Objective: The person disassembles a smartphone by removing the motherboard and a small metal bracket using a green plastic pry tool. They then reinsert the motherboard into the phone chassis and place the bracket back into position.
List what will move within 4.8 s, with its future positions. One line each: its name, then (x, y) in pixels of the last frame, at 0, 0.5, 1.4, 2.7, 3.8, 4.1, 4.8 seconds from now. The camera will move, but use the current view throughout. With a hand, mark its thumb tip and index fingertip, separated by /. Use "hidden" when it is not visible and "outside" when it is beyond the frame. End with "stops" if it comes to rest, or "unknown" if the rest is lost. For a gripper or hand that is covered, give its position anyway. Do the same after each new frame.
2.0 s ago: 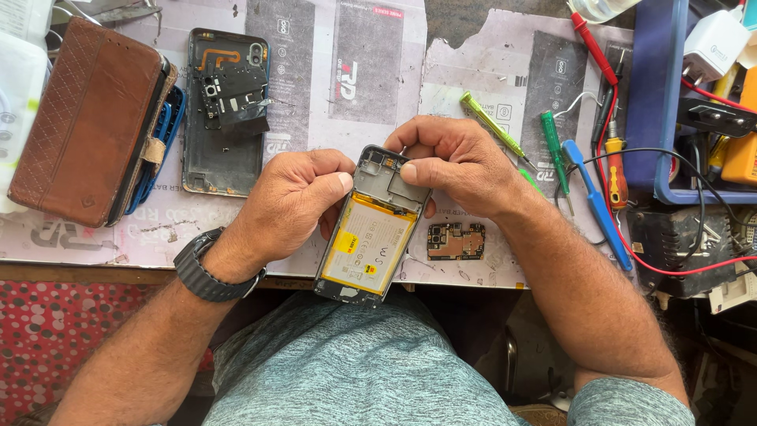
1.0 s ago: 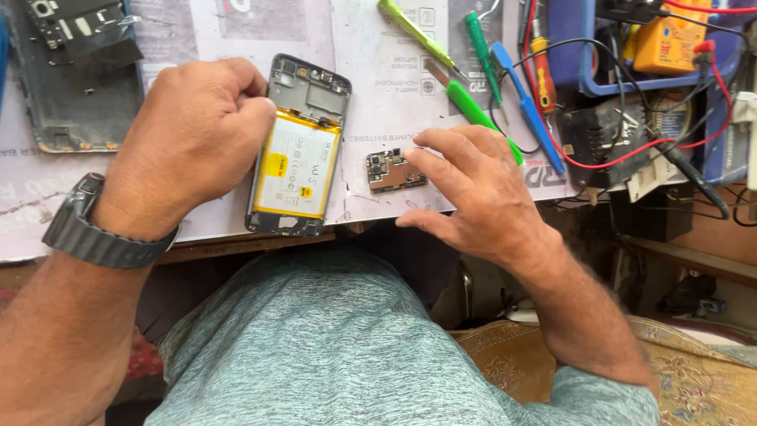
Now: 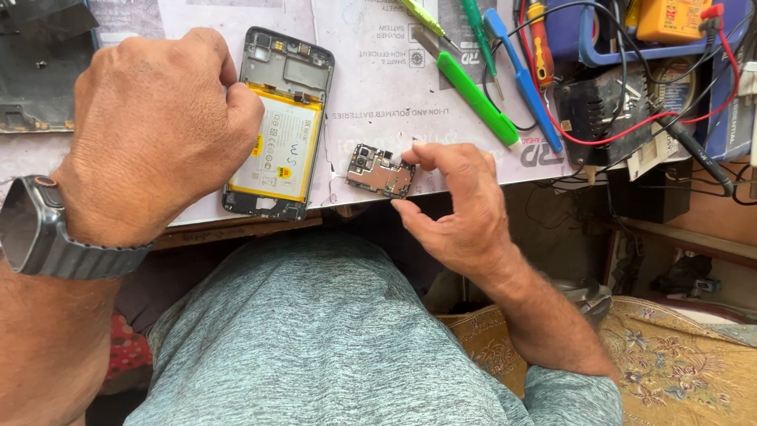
small copper-shielded phone motherboard: (381, 170) (389, 158) (350, 149) (406, 146) (410, 142) (409, 143) (404, 145)
left hand: (236, 84)/(219, 82) (218, 93)/(211, 73) (310, 137)/(327, 117) (323, 121)/(347, 108) (321, 127)/(351, 104) (321, 129)/(350, 106) (324, 129)/(365, 92)
right hand: (401, 204)/(419, 148) (407, 185)/(436, 135) (346, 174)/(324, 127) (437, 152)/(374, 126) (443, 150)/(383, 115) (441, 150)/(383, 116) (436, 155)/(378, 119)

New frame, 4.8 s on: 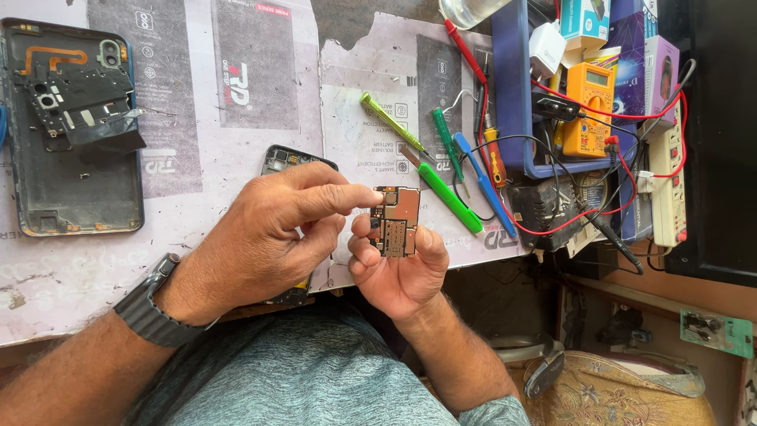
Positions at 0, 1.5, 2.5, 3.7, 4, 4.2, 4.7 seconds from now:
small copper-shielded phone motherboard: (395, 221) (368, 240) (350, 202) (354, 187) (349, 186) stops
left hand: (340, 221)/(379, 197) (346, 221)/(356, 219) (329, 197)/(344, 186) (267, 139)/(273, 126) (248, 128)/(244, 102) (258, 137)/(254, 107) (262, 143)/(256, 110)
right hand: (427, 235)/(377, 204) (405, 248)/(361, 215) (349, 213)/(368, 185) (350, 206)/(380, 163) (345, 208)/(372, 165) stops

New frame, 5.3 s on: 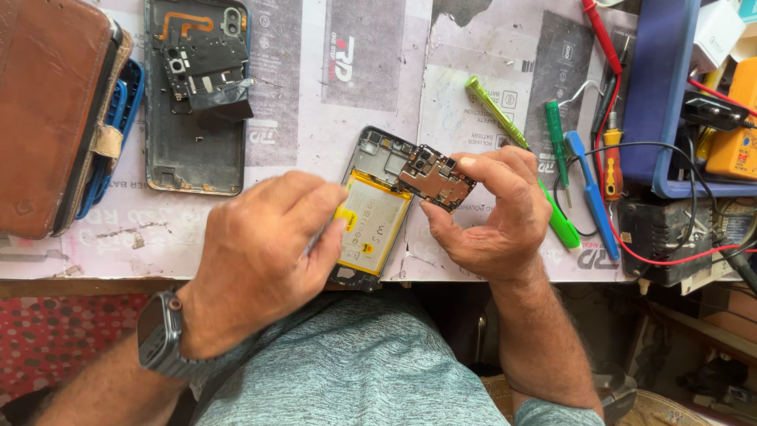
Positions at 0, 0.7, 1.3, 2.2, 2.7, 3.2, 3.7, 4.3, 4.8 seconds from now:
small copper-shielded phone motherboard: (438, 179) (441, 175) (439, 171) (438, 168) (439, 168) (434, 167) (429, 167) (426, 161) (424, 157)
left hand: (337, 223)/(340, 194) (402, 149)/(426, 133) (394, 149)/(412, 127) (406, 159)/(423, 119) (405, 154)/(419, 120) (394, 150)/(412, 117) (394, 153)/(408, 111) (393, 148)/(405, 107) (391, 143)/(401, 106)
right hand: (426, 196)/(467, 163) (427, 198)/(470, 159) (424, 195)/(470, 154) (422, 205)/(478, 155) (429, 199)/(485, 156) (428, 195)/(481, 155) (423, 199)/(476, 157) (431, 191)/(473, 149) (431, 193)/(474, 147)

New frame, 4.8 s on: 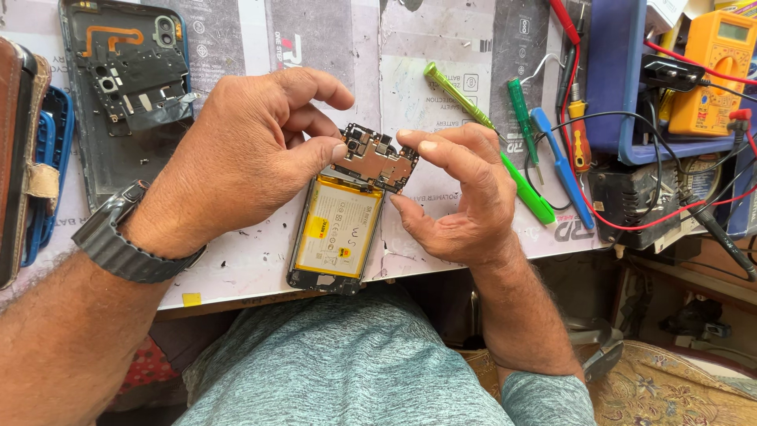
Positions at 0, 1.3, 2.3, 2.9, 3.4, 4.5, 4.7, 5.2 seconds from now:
small copper-shielded phone motherboard: (377, 159) (377, 162) (382, 163) (379, 169) (373, 173) (372, 174) stops
left hand: (340, 147)/(347, 106) (340, 154)/(348, 112) (326, 169)/(354, 111) (325, 157)/(344, 113) stops
right hand: (391, 193)/(426, 144) (389, 197)/(425, 145) (392, 190)/(436, 142) (392, 195)/(432, 146) (391, 199)/(426, 148) (387, 204)/(424, 153) (388, 205)/(422, 153) (381, 209)/(402, 167)

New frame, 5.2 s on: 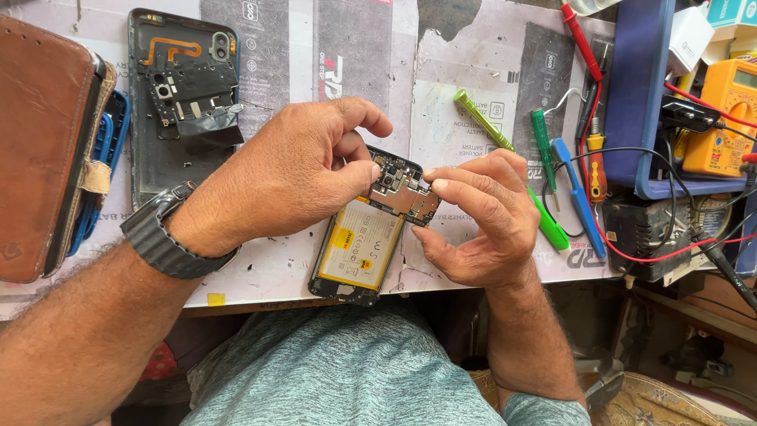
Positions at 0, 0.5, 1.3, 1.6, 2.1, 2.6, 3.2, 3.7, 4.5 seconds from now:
small copper-shielded phone motherboard: (405, 193) (409, 192) (413, 187) (413, 187) (414, 187) (414, 187) (434, 186) stops
left hand: (367, 170)/(384, 135) (374, 174)/(391, 137) (374, 209)/(407, 157) (378, 209)/(407, 160) (377, 207)/(408, 158) (379, 206)/(407, 158) (379, 194)/(418, 137) (397, 190)/(422, 171) (392, 172)/(416, 169)
right hand: (411, 222)/(439, 185) (415, 221)/(449, 178) (419, 217)/(462, 169) (415, 219)/(460, 170) (419, 219)/(464, 168) (417, 218)/(465, 164) (463, 218)/(469, 164) (486, 191)/(439, 180) (486, 189)/(441, 178)

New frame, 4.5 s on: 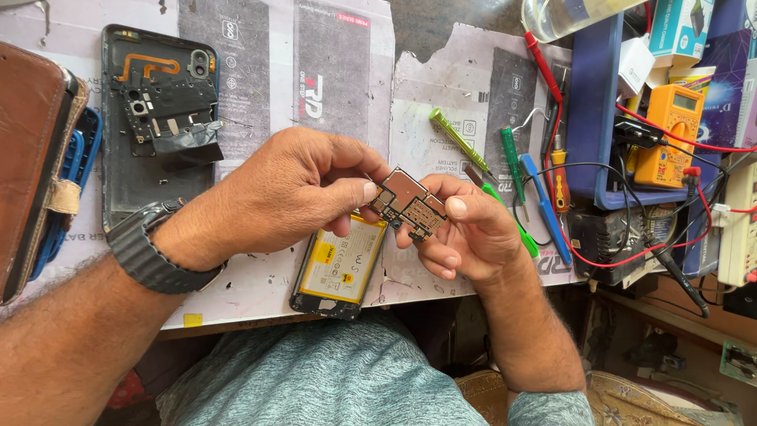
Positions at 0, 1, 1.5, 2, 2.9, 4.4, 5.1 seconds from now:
small copper-shielded phone motherboard: (408, 205) (411, 205) (410, 204) (411, 205) (426, 193) (374, 202) (371, 196)
left hand: (369, 189)/(392, 185) (364, 200)/(391, 188) (359, 202)/(392, 186) (362, 209)/(391, 190) (351, 150)/(365, 140) (310, 349)/(294, 319) (320, 346)/(302, 313)
right hand: (459, 202)/(416, 192) (464, 202)/(421, 198) (462, 204)/(421, 194) (464, 204)/(421, 197) (478, 205)/(424, 185) (388, 234)/(404, 172) (394, 211)/(389, 178)

